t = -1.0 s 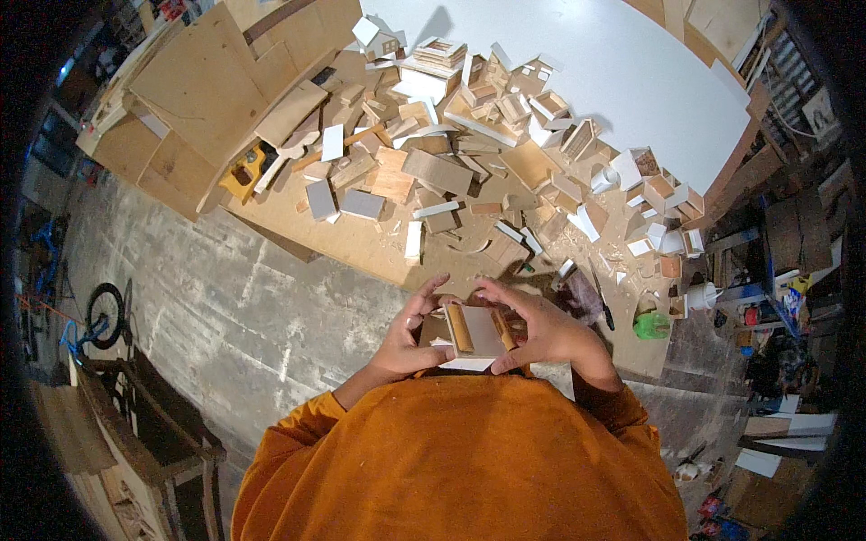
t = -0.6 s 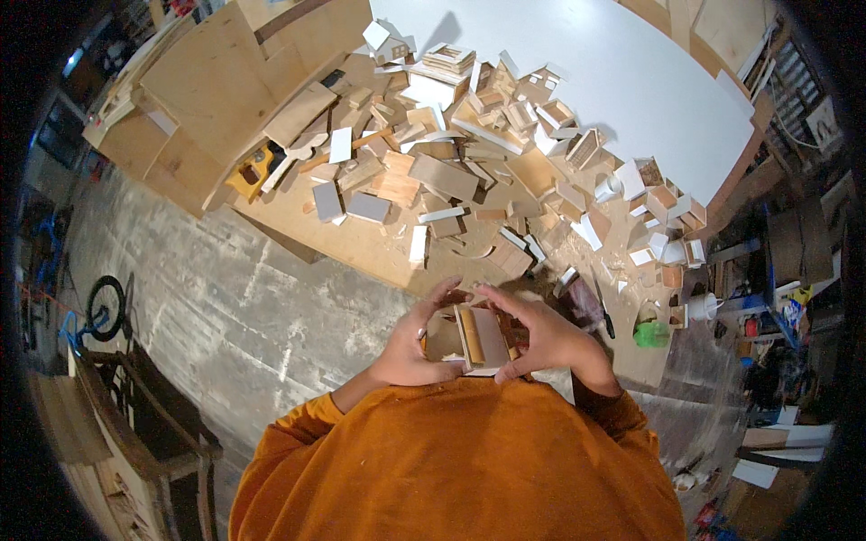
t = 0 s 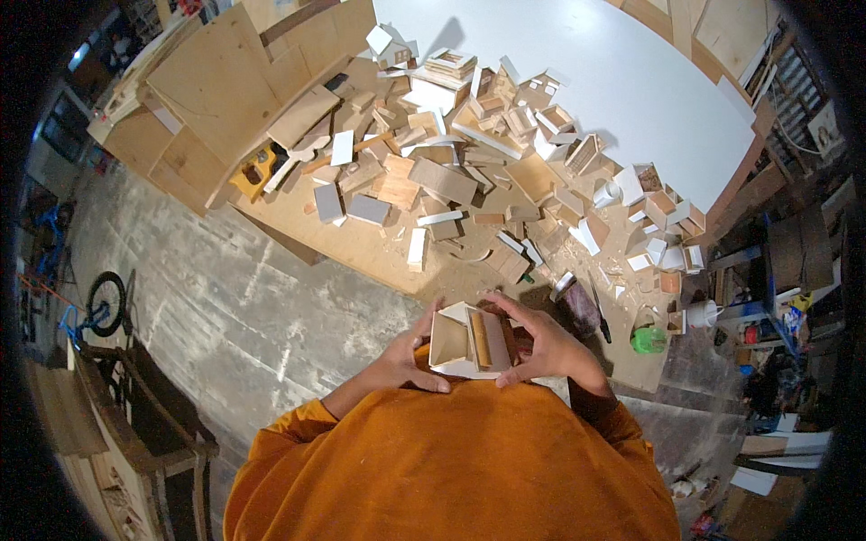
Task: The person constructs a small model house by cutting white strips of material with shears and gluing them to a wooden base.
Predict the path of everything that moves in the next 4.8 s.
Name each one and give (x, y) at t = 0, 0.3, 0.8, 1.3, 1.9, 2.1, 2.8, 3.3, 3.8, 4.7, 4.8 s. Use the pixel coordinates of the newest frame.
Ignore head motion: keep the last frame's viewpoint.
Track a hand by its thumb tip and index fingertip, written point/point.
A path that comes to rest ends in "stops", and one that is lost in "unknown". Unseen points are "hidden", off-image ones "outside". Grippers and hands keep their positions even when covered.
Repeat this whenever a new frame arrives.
small wooden model house: (468, 341) (472, 334) (469, 308) (449, 293) (453, 292) (453, 293) (453, 293) (454, 290) (436, 277) (440, 262) (436, 258)
left hand: (453, 388)/(452, 310) (465, 380)/(469, 315) (457, 342)/(457, 270) (440, 322)/(435, 264) (439, 326)/(435, 264) (439, 327)/(439, 265) (439, 325)/(435, 265) (439, 324)/(437, 262) (435, 318)/(433, 256) (411, 302)/(425, 261) (404, 291)/(425, 257)
right hand: (500, 390)/(490, 294) (499, 383)/(497, 288) (486, 347)/(487, 263) (461, 324)/(471, 257) (460, 323)/(479, 253) (462, 324)/(474, 255) (464, 326)/(467, 253) (465, 325)/(464, 250) (471, 308)/(484, 232) (474, 289)/(503, 219) (473, 286)/(503, 217)

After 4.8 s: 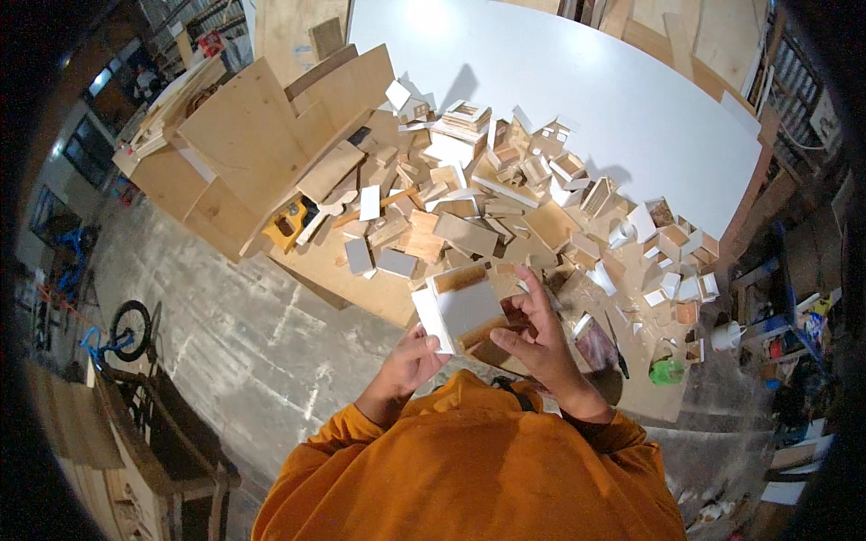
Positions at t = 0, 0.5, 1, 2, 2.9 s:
small wooden model house: (461, 310) (434, 303) (436, 306) (523, 324) (495, 340)
left hand: (432, 341)/(452, 308) (399, 316)/(451, 291) (402, 310)/(463, 289) (520, 366)/(463, 291) (498, 366)/(470, 323)
right hand: (495, 335)/(522, 270) (495, 345)/(513, 279) (509, 356)/(521, 284) (538, 367)/(534, 271) (509, 362)/(496, 292)

